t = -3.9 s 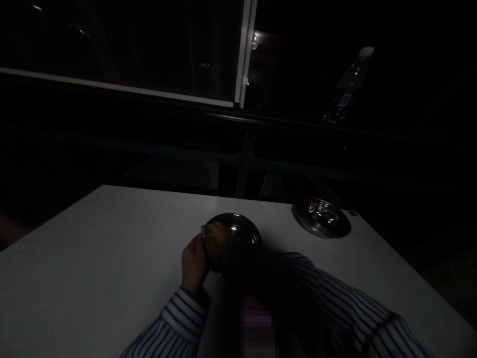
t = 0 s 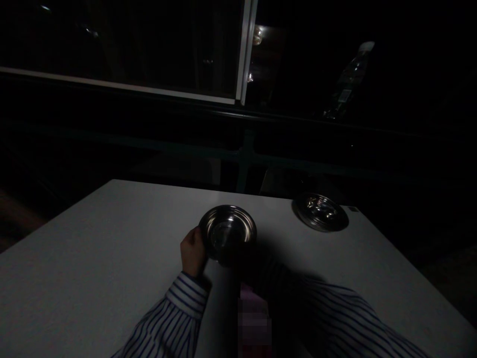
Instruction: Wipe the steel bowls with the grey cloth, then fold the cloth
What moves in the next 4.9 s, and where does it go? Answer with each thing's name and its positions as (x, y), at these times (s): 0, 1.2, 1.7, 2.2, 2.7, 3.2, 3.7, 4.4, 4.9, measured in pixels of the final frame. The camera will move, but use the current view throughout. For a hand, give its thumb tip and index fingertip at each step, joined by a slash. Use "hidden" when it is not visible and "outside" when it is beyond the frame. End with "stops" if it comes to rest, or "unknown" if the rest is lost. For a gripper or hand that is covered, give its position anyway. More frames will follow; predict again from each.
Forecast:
grey cloth: hidden hidden (211, 210) (210, 210) (201, 225) (231, 232) (265, 240) (225, 218) (224, 218)
left hand: (201, 229)/(204, 227) (203, 227)/(207, 226) (204, 227)/(210, 228) (203, 225)/(210, 229) (193, 222)/(208, 236) (204, 229)/(209, 227) stops

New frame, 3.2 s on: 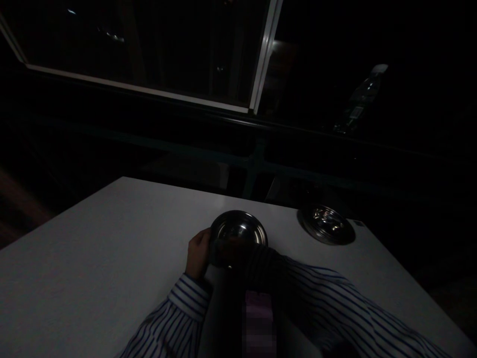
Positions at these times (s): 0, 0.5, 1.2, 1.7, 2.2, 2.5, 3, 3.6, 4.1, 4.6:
shallow steel bowl: (238, 238) (234, 238) (236, 239) (232, 237) (235, 239) (235, 237) (243, 237) (250, 242) (270, 229) (274, 226)
grey cloth: (240, 238) (272, 247) (231, 222) (231, 222) (223, 238) (252, 229) (298, 268) (297, 288) stops
left hand: (211, 232)/(215, 230) (208, 231)/(209, 226) (212, 234)/(213, 225) (208, 232)/(209, 226) (210, 232)/(213, 228) (212, 233)/(214, 231) (223, 240)/(224, 241) (228, 244)/(226, 233) (252, 227)/(251, 222) (256, 223)/(257, 220)

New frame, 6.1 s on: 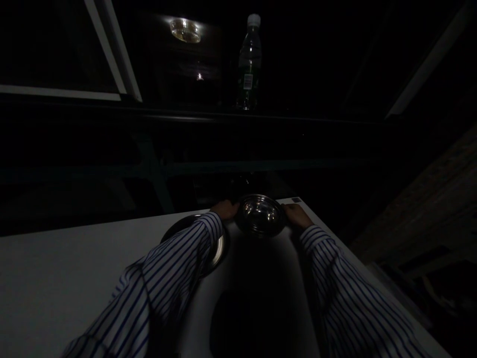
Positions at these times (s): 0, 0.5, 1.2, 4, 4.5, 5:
stack of steel bowls: (261, 215) (261, 210) (230, 204) (235, 229) (256, 220) (256, 225)
left hand: (240, 203)/(233, 213) (241, 197)/(235, 209) (204, 185)/(193, 198) unknown
right hand: (281, 205)/(278, 215) (282, 200)/(280, 208) (257, 190)/(256, 199) (259, 209)/(254, 218) (276, 205)/(273, 212) (291, 211)/(290, 207)

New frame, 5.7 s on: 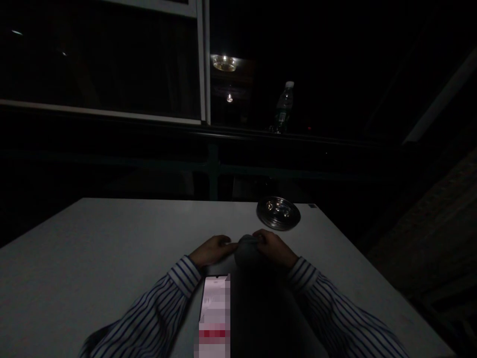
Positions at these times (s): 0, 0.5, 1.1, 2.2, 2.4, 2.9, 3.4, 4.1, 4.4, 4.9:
grey cloth: (249, 254) (217, 233) (194, 233) (181, 251) (181, 255) (180, 250) (178, 248) (178, 245) (196, 232) (210, 234)
left hand: (237, 246)/(235, 245) (192, 224)/(193, 222) (172, 213)/(176, 219) (143, 275)/(154, 263) (142, 276)/(150, 270) (153, 229)/(157, 232) (150, 239)/(141, 233) (150, 286)/(152, 262) (171, 264)/(171, 246) (183, 266)/(184, 258)
right hand: (258, 246)/(252, 238) (218, 222)/(214, 220) (213, 226)/(208, 227) (202, 260)/(191, 253) (206, 259)/(197, 259) (200, 213)/(199, 217) (207, 229)/(209, 222) (206, 251)/(200, 240) (228, 235)/(222, 232) (238, 247)/(235, 238)

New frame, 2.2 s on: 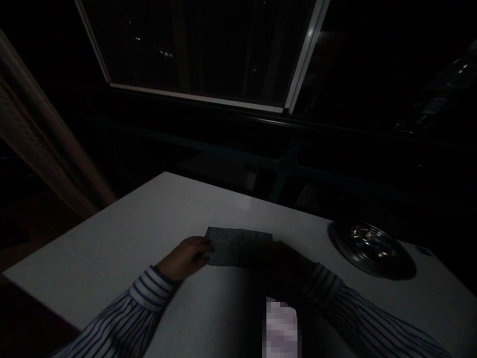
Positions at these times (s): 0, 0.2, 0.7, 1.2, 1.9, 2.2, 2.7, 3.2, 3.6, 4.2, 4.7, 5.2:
grey cloth: (238, 247) (239, 251) (237, 244) (235, 241) (235, 239) (255, 232) (269, 239) (264, 244) (263, 242) (263, 248) (265, 245) (258, 240)
left hand: (208, 261)/(217, 251) (208, 263)/(213, 258) (220, 218)/(220, 220) (215, 226)/(206, 216) (213, 275)/(214, 249) (231, 259)/(231, 239) (245, 269)/(244, 258) (240, 257)/(229, 260) (231, 254)/(226, 244) (230, 270)/(233, 270) (239, 232)/(234, 233) (236, 224)/(228, 219)
right hand: (262, 269)/(250, 255) (269, 270)/(257, 265) (262, 213)/(260, 216) (268, 233)/(268, 225) (267, 259)/(259, 242) (294, 250)/(284, 242) (304, 269)/(299, 254) (296, 291)/(286, 276) (300, 297)/(289, 278) (308, 303)/(303, 293) (313, 244)/(307, 248) (294, 228)/(291, 227)

